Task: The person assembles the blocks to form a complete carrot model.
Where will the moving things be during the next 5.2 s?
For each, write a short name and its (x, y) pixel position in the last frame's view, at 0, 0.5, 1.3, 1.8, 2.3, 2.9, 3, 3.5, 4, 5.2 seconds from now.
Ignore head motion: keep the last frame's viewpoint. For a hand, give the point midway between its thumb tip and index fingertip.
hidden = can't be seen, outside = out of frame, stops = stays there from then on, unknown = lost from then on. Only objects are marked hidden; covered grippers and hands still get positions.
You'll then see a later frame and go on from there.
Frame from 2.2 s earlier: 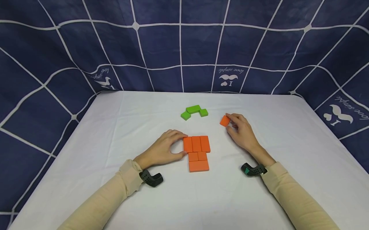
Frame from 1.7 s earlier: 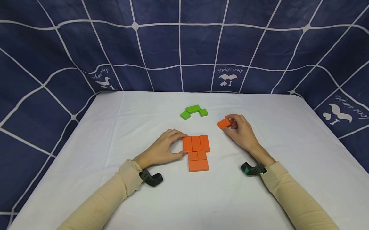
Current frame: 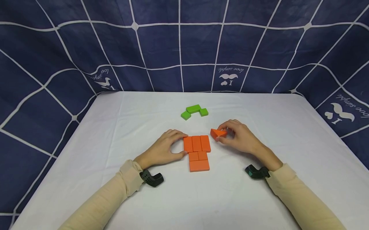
orange triangular block: (217, 134) (208, 147) (200, 172) stops
right hand: (217, 136) (209, 150) (200, 177) (199, 179) (200, 178) (199, 178) (199, 178) (199, 177) (202, 135) (194, 107)

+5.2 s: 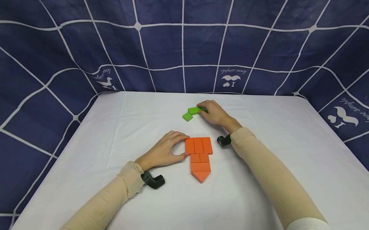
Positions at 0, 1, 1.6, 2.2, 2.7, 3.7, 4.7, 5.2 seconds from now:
green rectangular block: (195, 111) (197, 108) (197, 118) (198, 128) (198, 132) stops
right hand: (196, 108) (198, 107) (199, 118) (199, 129) (200, 132) (200, 134) (205, 120) (208, 111)

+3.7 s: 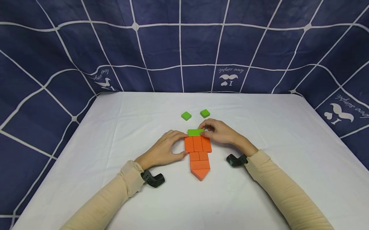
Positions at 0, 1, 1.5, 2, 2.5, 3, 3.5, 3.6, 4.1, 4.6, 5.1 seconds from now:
small green square block: (205, 113) (205, 113) (205, 113) (206, 114) (206, 115) (205, 119) (205, 124) stops
right hand: (199, 132) (203, 119) (206, 110) (204, 113) (206, 116) (205, 119) (205, 125) (205, 125) (205, 127) stops

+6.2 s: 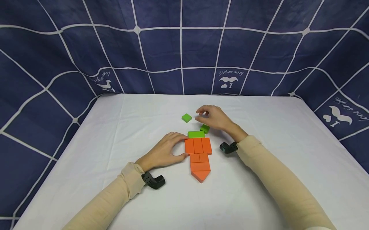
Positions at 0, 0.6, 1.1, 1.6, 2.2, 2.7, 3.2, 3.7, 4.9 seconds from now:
small green square block: (187, 118) (186, 117) (186, 118) (188, 120) (186, 125) (185, 128) stops
right hand: (195, 116) (186, 118) (186, 118) (187, 119) (185, 125) (185, 127) (185, 128) (187, 125) unknown

